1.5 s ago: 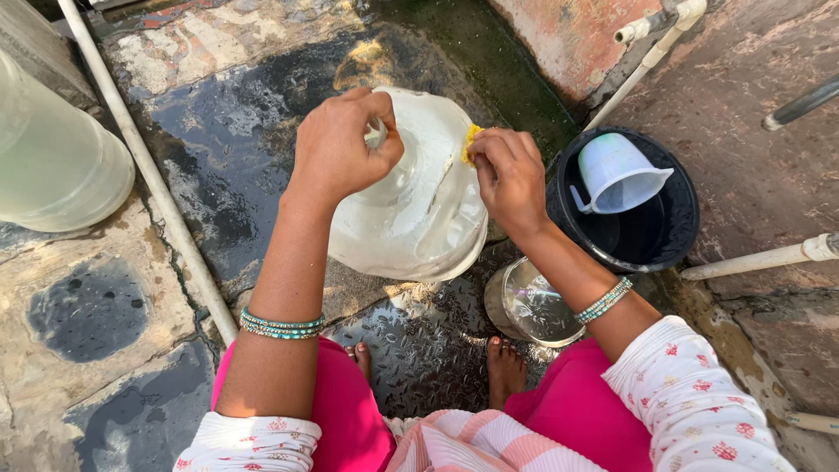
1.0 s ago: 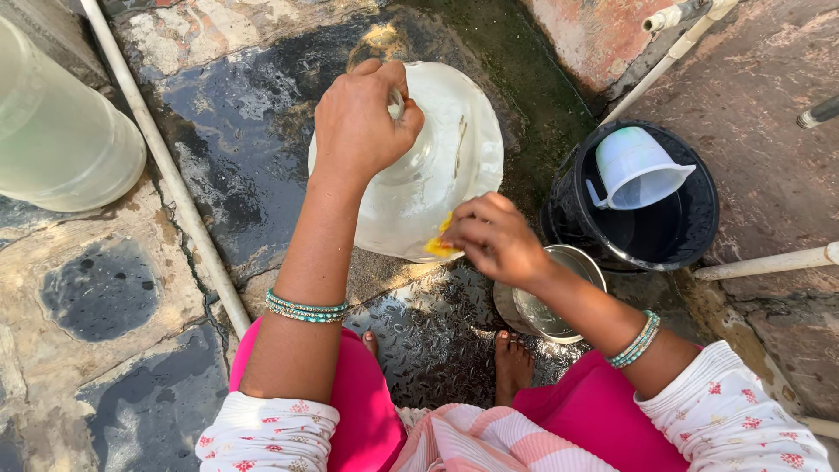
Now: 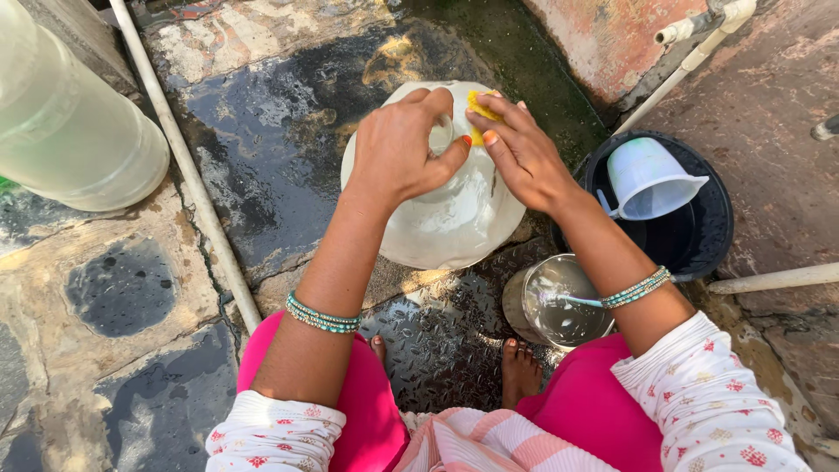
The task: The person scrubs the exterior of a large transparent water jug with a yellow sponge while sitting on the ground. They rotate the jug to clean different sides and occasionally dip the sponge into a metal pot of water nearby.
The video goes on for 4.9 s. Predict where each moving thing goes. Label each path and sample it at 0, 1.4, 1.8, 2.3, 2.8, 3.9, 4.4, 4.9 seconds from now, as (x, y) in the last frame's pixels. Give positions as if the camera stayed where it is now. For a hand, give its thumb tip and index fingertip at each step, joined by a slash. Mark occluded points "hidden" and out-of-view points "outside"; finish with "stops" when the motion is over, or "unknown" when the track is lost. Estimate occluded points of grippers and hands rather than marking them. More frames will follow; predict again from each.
large transparent water jug: (435, 181) (438, 197) (421, 188) (413, 188) (410, 192) (398, 198) (399, 182) (403, 180)
yellow sponge: (480, 115) (510, 190) (488, 170) (456, 142) (451, 177) hidden (477, 190) (578, 248)
left hand: (459, 143)/(441, 123) (391, 123)/(354, 66) (359, 126)/(332, 107) (345, 129)/(320, 108) (334, 141)/(308, 123) (303, 149)/(276, 134) (311, 138)/(282, 128) (320, 131)/(291, 119)
right hand: (483, 139)/(469, 115) (537, 140)/(477, 152) (485, 225)/(488, 173) (487, 181)/(468, 139) (464, 225)/(458, 173) (549, 225)/(506, 230) (485, 225)/(474, 187) (573, 248)/(581, 233)

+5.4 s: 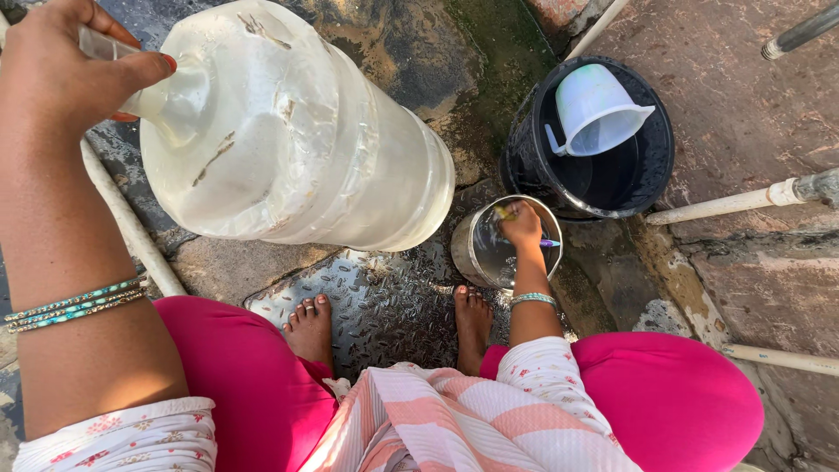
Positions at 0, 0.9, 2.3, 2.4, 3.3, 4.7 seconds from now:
large transparent water jug: (294, 134) (288, 136) (286, 138) (288, 137) (288, 119) (282, 114)
yellow sponge: (503, 212) (434, 163) (334, 121) (340, 61) (452, 159) (359, 156)
left hand: (168, 68)/(122, 47) (178, 60)/(129, 34) (179, 55)/(133, 31) (174, 60)/(130, 36) (134, 47)/(91, 39) (128, 49)/(86, 44)
right hand: (498, 217)/(506, 208) (432, 171)/(446, 149) (320, 198)/(334, 115) (367, 123)/(356, 65) (472, 160)/(456, 150) (343, 215)/(369, 161)

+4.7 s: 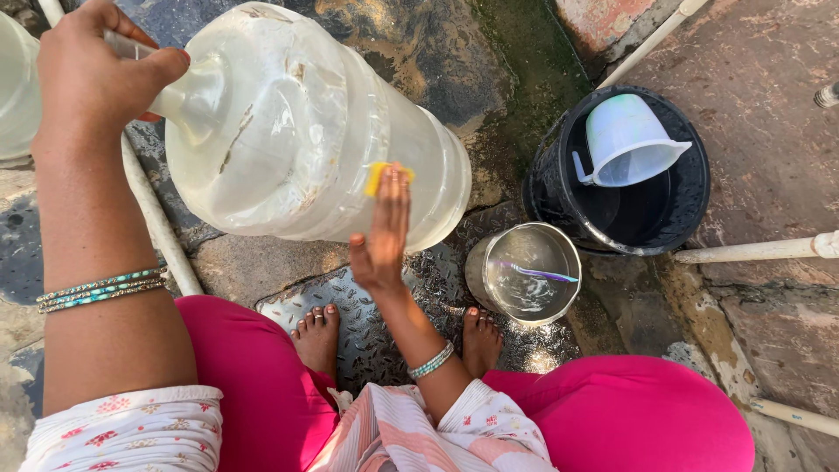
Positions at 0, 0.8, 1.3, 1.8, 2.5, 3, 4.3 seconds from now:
large transparent water jug: (315, 131) (317, 133) (321, 150) (320, 146) (311, 167) (309, 172) (307, 198)
yellow sponge: (385, 177) (473, 206) (483, 207) (433, 164) (348, 48) (334, 100) (290, 44)
left hand: (177, 63)/(140, 57) (190, 63)/(151, 53) (172, 58)/(146, 76) (192, 69)/(142, 43) (223, 84)/(188, 60) (230, 85)/(197, 64) (236, 49)/(227, 52)
right hand: (364, 235)/(395, 182) (455, 219)/(475, 215) (496, 220)/(484, 203) (437, 239)/(447, 172) (406, 43)/(360, 41) (333, 175)/(349, 89) (277, 70)/(289, 28)

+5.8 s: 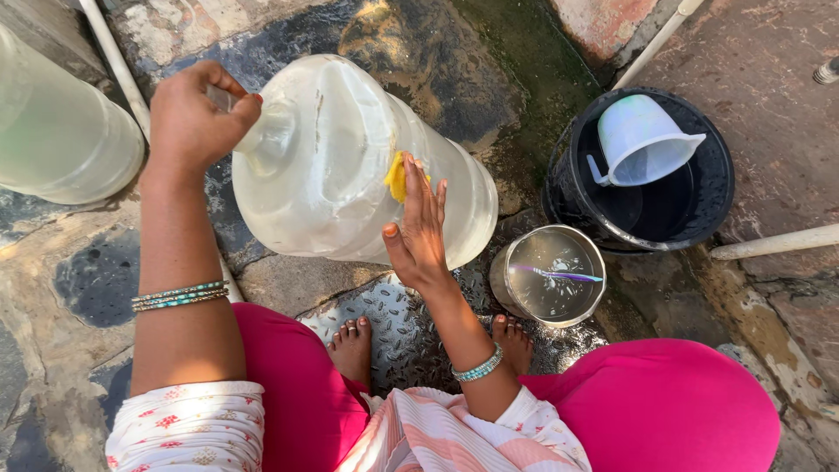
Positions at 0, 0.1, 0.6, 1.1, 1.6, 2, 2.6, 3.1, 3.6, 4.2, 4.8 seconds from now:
yellow sponge: (399, 176) (427, 175) (409, 209) (410, 118) (479, 175) (459, 191) (458, 199) (458, 206) (537, 211) (576, 251) (417, 172)
left hand: (249, 105)/(237, 100) (250, 105)/(235, 100) (250, 110)/(235, 102) (272, 110)/(257, 101) (256, 108)/(239, 100) (255, 112)/(239, 104) (255, 112)/(237, 104) (253, 106)/(236, 107) (241, 98)/(224, 95) (244, 105)/(236, 95) (252, 99)/(234, 95)
right hand: (393, 230)/(412, 175) (412, 216)/(438, 172) (381, 253)/(413, 207) (424, 154)/(415, 109) (493, 182)/(484, 169) (453, 208)/(461, 182) (532, 225)/(491, 226) (441, 224)/(461, 200) (540, 207)/(536, 207) (594, 246)/(592, 243) (403, 209)/(420, 175)

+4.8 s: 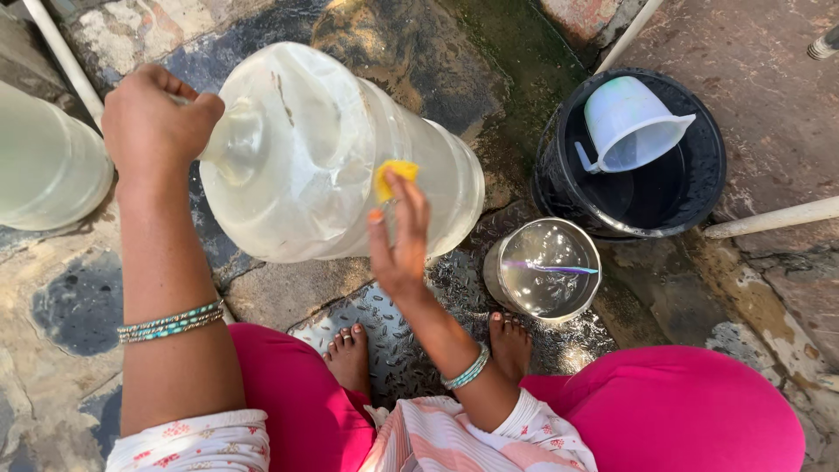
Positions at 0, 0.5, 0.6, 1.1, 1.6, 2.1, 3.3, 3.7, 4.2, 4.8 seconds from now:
large transparent water jug: (338, 157) (342, 155) (339, 152) (334, 155) (326, 162) (326, 168) (321, 170) (322, 165) (311, 171) (285, 191)
yellow sponge: (393, 178) (471, 194) (425, 189) (454, 195) (474, 199) (464, 216) (440, 185) (372, 179) (342, 151) (330, 237)
left hand: (206, 108)/(185, 105) (206, 108)/(189, 108) (203, 105)/(182, 109) (201, 110)/(183, 110) (200, 112)/(169, 110) (192, 105)/(176, 105) (207, 112)/(183, 108) (198, 94)/(177, 100) stops
right hand: (381, 219)/(397, 181) (457, 207)/(470, 188) (404, 236)/(410, 199) (489, 228)/(461, 217) (482, 219)/(480, 197) (441, 236)/(472, 215) (427, 208)/(447, 175) (343, 264)/(375, 179) (327, 220)/(343, 134) (307, 317)/(336, 230)

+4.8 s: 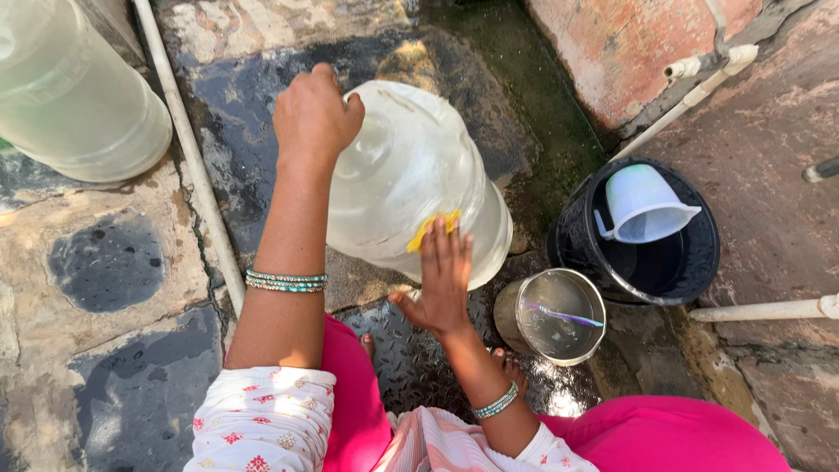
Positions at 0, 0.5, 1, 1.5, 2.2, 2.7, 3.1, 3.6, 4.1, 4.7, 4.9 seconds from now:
large transparent water jug: (409, 184) (421, 193) (431, 186) (459, 193) (494, 261) (494, 261) (448, 211) (447, 176) (455, 178) (440, 169) (442, 171)
yellow sponge: (433, 229) (455, 192) (430, 189) (451, 209) (524, 149) (491, 165) (442, 205) (490, 178) (509, 218) (504, 217) hidden
left hand: (353, 100)/(332, 93) (390, 115)/(368, 98) (431, 115)/(405, 107) (483, 142)/(463, 128) outside outside/(114, 464) (416, 131)/(400, 135) (386, 93)/(377, 95) (400, 103)/(379, 50) (350, 109)/(341, 104) (344, 116)/(340, 109)
right hand: (398, 294)/(437, 225) (410, 242)/(439, 186) (374, 263)/(427, 181) (412, 248)/(465, 195) (458, 185)/(514, 141) (416, 215)/(465, 160) (385, 266)/(431, 197) (460, 224)/(497, 171) (514, 227)/(514, 216) (514, 224)/(510, 213) (531, 253)/(490, 253)

